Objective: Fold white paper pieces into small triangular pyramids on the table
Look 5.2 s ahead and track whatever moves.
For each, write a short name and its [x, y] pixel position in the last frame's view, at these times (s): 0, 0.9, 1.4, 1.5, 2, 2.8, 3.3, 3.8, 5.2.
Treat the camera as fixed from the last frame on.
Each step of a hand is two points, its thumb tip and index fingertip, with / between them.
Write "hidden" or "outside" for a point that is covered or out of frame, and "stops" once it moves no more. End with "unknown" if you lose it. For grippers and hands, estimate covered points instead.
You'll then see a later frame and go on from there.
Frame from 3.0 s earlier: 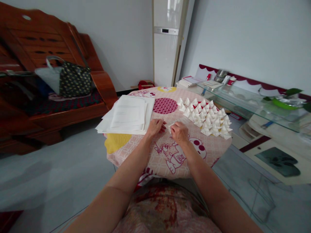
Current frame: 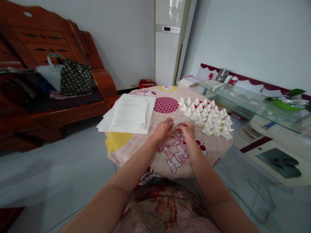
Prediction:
small folded white paper pyramid: [175, 129] [174, 128] [175, 129] [176, 129] [174, 131] [175, 126] [209, 133] [216, 138] [215, 139]
left hand: [170, 127]/[172, 129] [168, 127]/[171, 128] [170, 129]/[173, 131] [170, 130]/[173, 132] [169, 130]/[172, 131] [166, 116]/[167, 119] [169, 118]/[168, 119] [167, 121]/[168, 119] [158, 120]/[160, 120]
right hand: [179, 126]/[179, 125] [176, 126]/[177, 126] [178, 127]/[177, 128] [179, 128]/[177, 129] [178, 128]/[178, 131] [182, 129]/[178, 129] [217, 137]/[213, 137] [223, 142]/[220, 142] [175, 130]/[174, 131]

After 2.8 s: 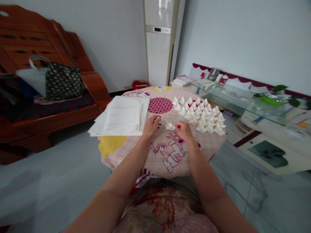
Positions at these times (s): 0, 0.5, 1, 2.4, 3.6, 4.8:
small folded white paper pyramid: [170, 126] [203, 131] [210, 136] stops
left hand: [160, 117]/[161, 119] [163, 119]/[162, 119] [162, 121]/[162, 119] [152, 121]/[155, 121] [139, 126]/[138, 120] [138, 125]/[140, 121]
right hand: [177, 128]/[173, 129] [210, 134]/[207, 135] [217, 139]/[214, 139] [171, 130]/[169, 131] stops

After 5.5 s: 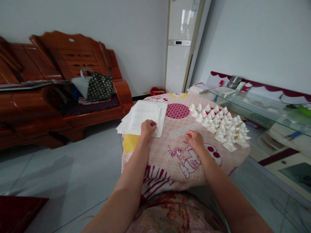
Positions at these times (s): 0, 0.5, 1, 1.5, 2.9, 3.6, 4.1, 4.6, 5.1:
white paper sheet with printed text: [145, 116] [145, 116] [145, 116] [145, 116] [146, 116] [147, 108] [184, 123] [188, 130] [182, 137]
left hand: [154, 127]/[155, 124] [151, 124]/[154, 121] [149, 124]/[155, 121] [150, 124]/[156, 122] [155, 128]/[157, 126] [149, 114]/[148, 116] [177, 129]/[174, 130] [178, 132]/[177, 133] [172, 137]/[175, 135]
right hand: [186, 135]/[185, 137] [186, 135]/[185, 137] [186, 135]/[185, 137] [186, 135]/[185, 137] [186, 136]/[185, 138] [186, 135]/[185, 138] [193, 126]/[188, 135] [194, 132]/[194, 130] [197, 132]/[196, 124]

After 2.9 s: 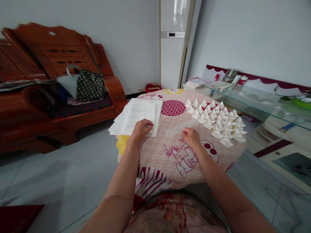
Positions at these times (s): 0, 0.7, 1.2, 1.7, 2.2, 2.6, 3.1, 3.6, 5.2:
white paper sheet with printed text: [140, 115] [140, 106] [180, 121] [183, 128] [178, 135] [178, 135] [180, 134] [185, 129] [180, 130]
left hand: [151, 127]/[153, 125] [142, 113]/[142, 115] [173, 128]/[170, 129] [173, 130]/[173, 131] [168, 135]/[171, 133] [167, 132]/[170, 130] [163, 130]/[170, 129] [172, 138]/[178, 137] [168, 129]/[164, 120]
right hand: [182, 133]/[182, 135] [183, 133]/[181, 136] [189, 124]/[185, 133] [190, 130]/[190, 128] [193, 129]/[193, 121] [193, 132]/[188, 129] [191, 132]/[189, 132] [195, 131]/[194, 130] [193, 132]/[194, 126]

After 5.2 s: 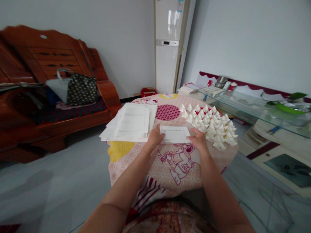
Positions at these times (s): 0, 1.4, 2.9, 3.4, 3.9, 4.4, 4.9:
left hand: [162, 134]/[159, 125] [163, 133]/[162, 129] [170, 137]/[172, 134] [173, 140]/[175, 135] [173, 140]/[175, 134] stops
right hand: [188, 136]/[188, 130] [189, 136]/[187, 135] [189, 136]/[186, 135] [193, 135]/[191, 136] [179, 140]/[177, 141] [185, 142]/[183, 142] [192, 137]/[189, 135]

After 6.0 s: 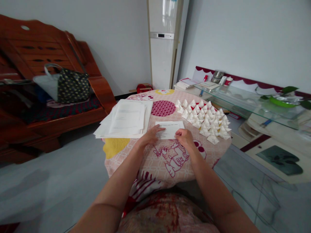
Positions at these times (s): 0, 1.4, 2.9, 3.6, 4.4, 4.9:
white paper sheet with printed text: [170, 129] [174, 130] [167, 134] [168, 140] stops
left hand: [154, 138]/[163, 130] [171, 130]/[178, 120] [165, 114]/[168, 116] [166, 118]/[164, 122] stops
right hand: [176, 136]/[174, 136] [181, 129]/[178, 127] [173, 120]/[173, 121] [169, 121]/[173, 125] [168, 121]/[170, 125] [168, 120]/[170, 124]

